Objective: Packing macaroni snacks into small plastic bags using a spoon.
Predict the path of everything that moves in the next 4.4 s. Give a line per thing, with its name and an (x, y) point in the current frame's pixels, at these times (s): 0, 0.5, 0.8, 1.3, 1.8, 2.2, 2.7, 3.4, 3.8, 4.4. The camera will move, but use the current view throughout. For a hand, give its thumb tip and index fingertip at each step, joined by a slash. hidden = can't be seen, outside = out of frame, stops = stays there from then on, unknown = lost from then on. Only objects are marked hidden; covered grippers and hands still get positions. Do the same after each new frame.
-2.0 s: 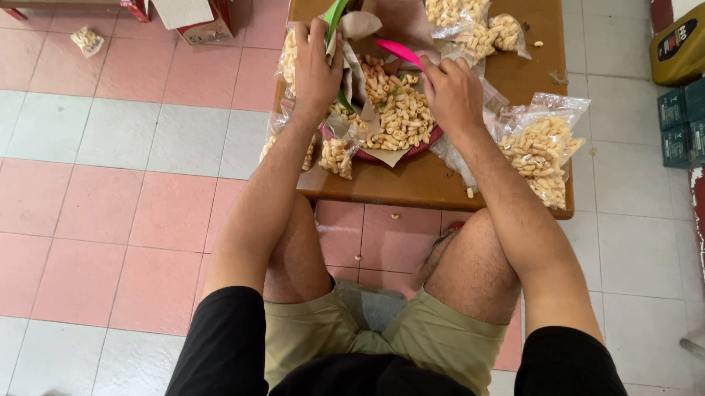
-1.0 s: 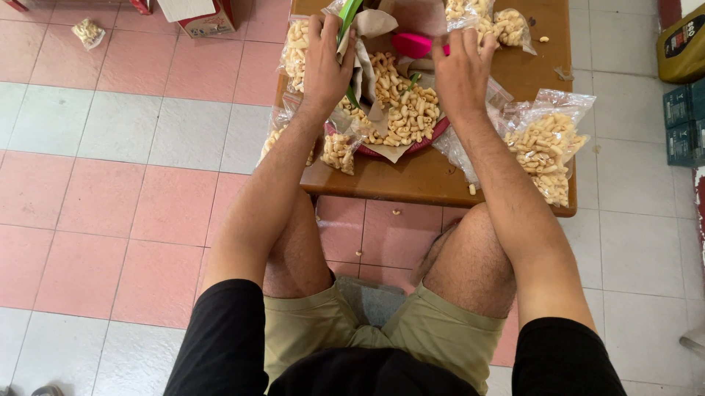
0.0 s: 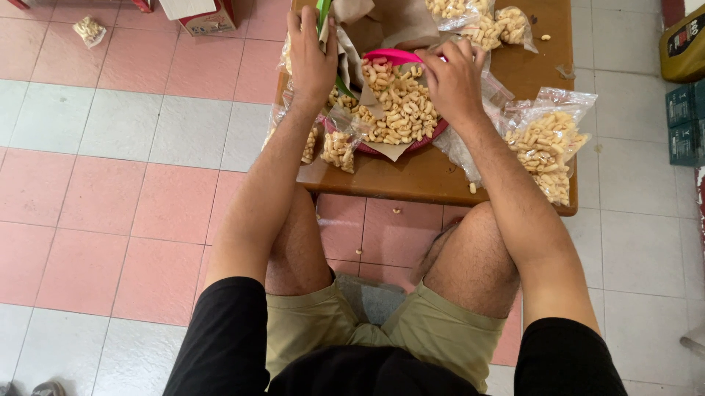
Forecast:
pink plastic spoon: (398, 56) (412, 47) (407, 49) (407, 62) (404, 49) (408, 50) (395, 60) (403, 51) (398, 63) (392, 65)
green bowl lined with brown paper: (374, 26) (365, 26) (366, 25) (363, 25) (380, 28) (375, 27) (380, 25) (399, 24) (389, 22) (381, 20)
left hand: (329, 20)/(321, 24) (318, 18)/(311, 4) (321, 18)/(315, 13) (316, 16)/(307, 7) (341, 23)/(332, 27) (332, 19)/(326, 20) (336, 22)/(328, 25) (359, 27)/(350, 26) (347, 24)/(339, 25) (335, 22)/(327, 16)
right hand: (419, 68)/(418, 51) (436, 56)/(438, 40) (422, 67)/(425, 44) (426, 70)/(425, 54) (417, 73)/(420, 58) (423, 71)/(424, 56) (413, 81)/(410, 65) (413, 79)/(417, 71) (413, 80)/(410, 62) (413, 84)/(407, 62)

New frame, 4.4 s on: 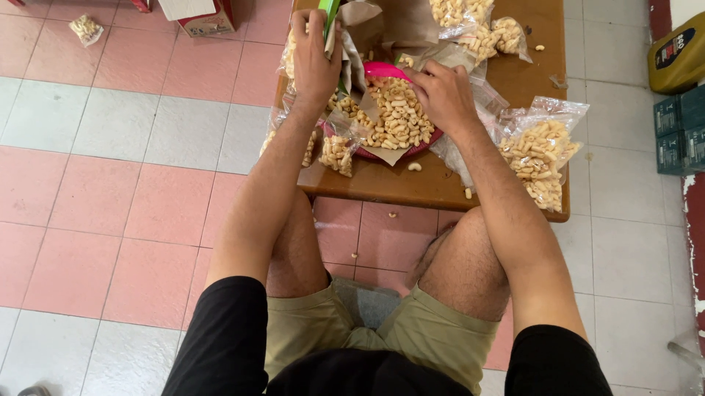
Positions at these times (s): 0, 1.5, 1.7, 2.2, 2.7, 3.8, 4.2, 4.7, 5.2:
pink plastic spoon: (390, 72) (407, 50) (412, 55) (398, 60) (386, 133) (427, 43) (385, 55) (378, 46) (401, 29)
green bowl lined with brown paper: (380, 27) (382, 28) (389, 26) (374, 25) (354, 25) (340, 34) (370, 46) (395, 56) (351, 44)
left hand: (336, 28)/(328, 22) (345, 41)/(338, 27) (357, 43)/(350, 28) (333, 45)/(334, 18) (314, 42)/(314, 2) (286, 12)/(284, 25) (316, 19)/(313, 31) (337, 27)/(334, 43) (302, 20)/(300, 31)
right hand: (410, 91)/(405, 69) (418, 74)/(422, 57) (412, 74)/(415, 58) (416, 80)/(416, 65) (416, 176)/(418, 157) (442, 78)/(447, 86) (407, 79)/(404, 61) (407, 67)/(396, 45) (430, 56)/(426, 38)

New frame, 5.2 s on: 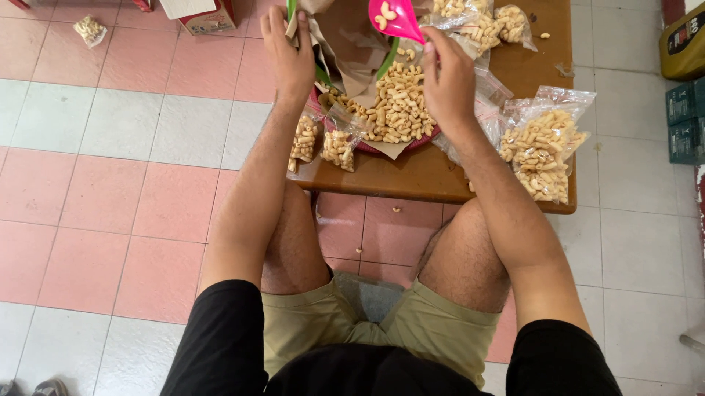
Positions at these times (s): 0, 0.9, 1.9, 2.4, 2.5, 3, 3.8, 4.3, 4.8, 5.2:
pink plastic spoon: (398, 20) (457, 121) (426, 61) (409, 90) (421, 74) (403, 87) (413, 90) (433, 71) (392, 88) (393, 99)
green bowl lined with brown paper: (347, 36) (328, 43) (334, 41) (336, 26) (337, 27) (337, 29) (337, 28) (333, 28) (334, 26) (328, 29)
left hand: (297, 14)/(295, 25) (286, 16)/outside (295, 13)/outside (293, 12)/(286, 18) (293, 12)/(286, 18) (292, 11)/(286, 20) (290, 12)/(285, 21) (287, 11)/(282, 18) (286, 11)/(282, 18) (281, 10)/(276, 15)
right hand: (428, 47)/(423, 28) (485, 122)/(473, 115) (444, 76)/(444, 61) (427, 98)/(422, 92) (439, 87)/(435, 77) (418, 105)/(409, 92) (434, 105)/(424, 91) (443, 96)/(438, 81) (419, 106)/(405, 87) (418, 114)/(405, 101)

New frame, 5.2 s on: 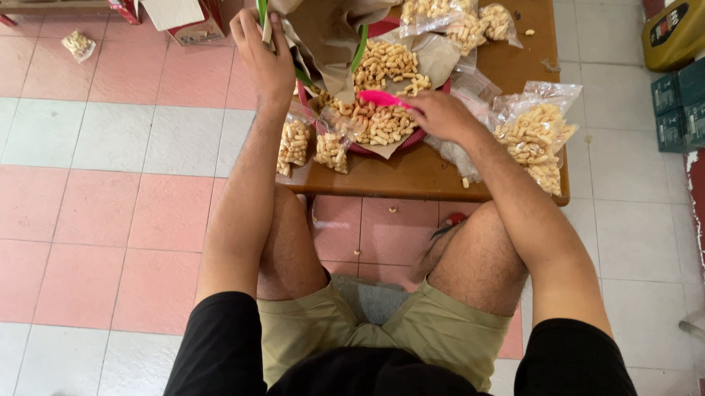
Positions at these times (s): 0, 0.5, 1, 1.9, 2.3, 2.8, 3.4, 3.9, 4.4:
pink plastic spoon: (384, 99) (376, 110) (391, 108) (412, 77) (408, 89) (421, 86) stops
green bowl lined with brown paper: (317, 32) (310, 35) (308, 28) (321, 35) (325, 37) (372, 48) (441, 52) (572, 54) (616, 45)
left hand: (269, 15)/(265, 20) (259, 17)/outside (253, 13)/(251, 15) (270, 14)/outside (275, 14)/(270, 13) (316, 28)/(315, 42) (371, 51)/(363, 37) (402, 74)/(385, 60) (398, 76)/(383, 61)
right hand: (410, 114)/(397, 101) (408, 119)/(392, 107) (417, 117)/(405, 105) (436, 92)/(427, 81) (427, 100)/(419, 91) (433, 69)/(428, 66) (482, 63)/(473, 65) (611, 62)/(602, 65) (640, 39)/(630, 39)

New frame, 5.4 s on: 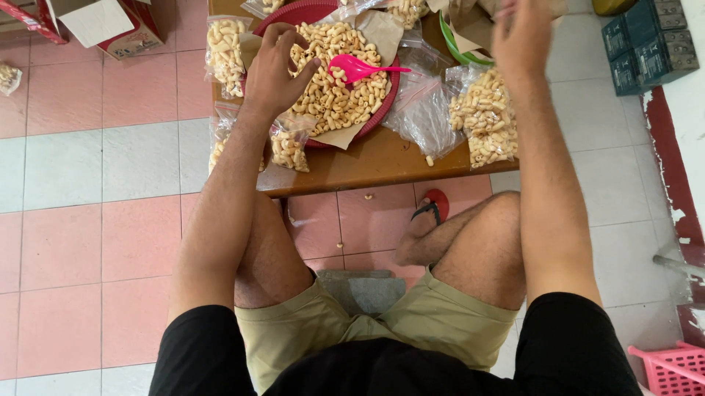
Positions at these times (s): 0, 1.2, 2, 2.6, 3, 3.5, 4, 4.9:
small clear zip bag: (421, 93) (413, 55) (301, 49) (285, 35) (258, 21) (267, 23) (298, 25) (272, 11)
small clear zip bag: hidden hidden hidden (321, 34) (403, 11) (420, 54) stops
left hand: (320, 59)/(304, 48) (326, 68)/(314, 60) (309, 48)/(312, 46) (285, 38)/(284, 28) (267, 32)/(273, 27) (274, 32)/(283, 35) (311, 45)/(317, 46) (286, 63)/(278, 28)
right hand: (498, 18)/(501, 7) (424, 45)/(413, 48) (312, 45)/(313, 40) (327, 22)/(319, 17) outside (409, 110)/(407, 113) (375, 88)/(368, 76) (282, 49)/(277, 40)

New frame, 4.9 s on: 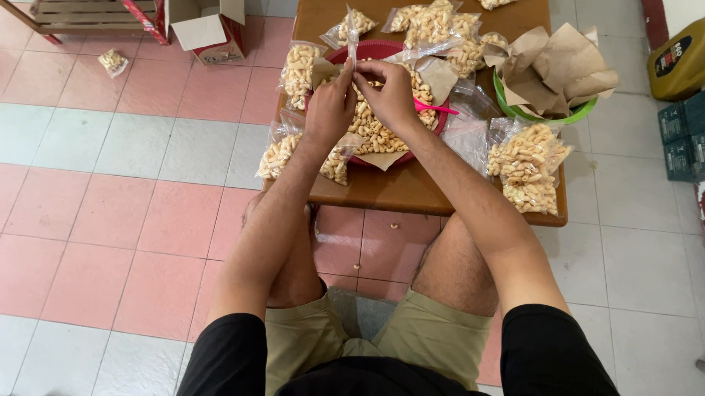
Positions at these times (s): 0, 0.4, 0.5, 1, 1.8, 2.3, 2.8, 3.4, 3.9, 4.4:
pink plastic spoon: (425, 107) (425, 107) (425, 107) (425, 107) (425, 107) (405, 97) (405, 91) (376, 82) (397, 82) (386, 77)
small clear zip bag: (352, 42) (345, 52) (352, 61) (377, 84) (386, 100) (373, 96) (368, 91) (375, 91) (375, 94) (370, 102)
left hand: (351, 87)/(352, 58) (322, 80)/(323, 61) (325, 83)/(330, 72) (351, 81)/(353, 72) (404, 117)/(392, 83) (391, 130)/(367, 58) (391, 116)/(363, 74) (380, 112)/(374, 70) (382, 116)/(384, 75) (380, 122)/(376, 89)
right hand: (352, 74)/(350, 66) (363, 78)/(365, 79) (362, 85)/(366, 88) (395, 98)/(406, 103) (409, 97)/(409, 103) (437, 119)/(436, 100) (431, 99)/(429, 90) (416, 92)/(413, 95) (424, 91)/(421, 95) (413, 95)/(412, 103)

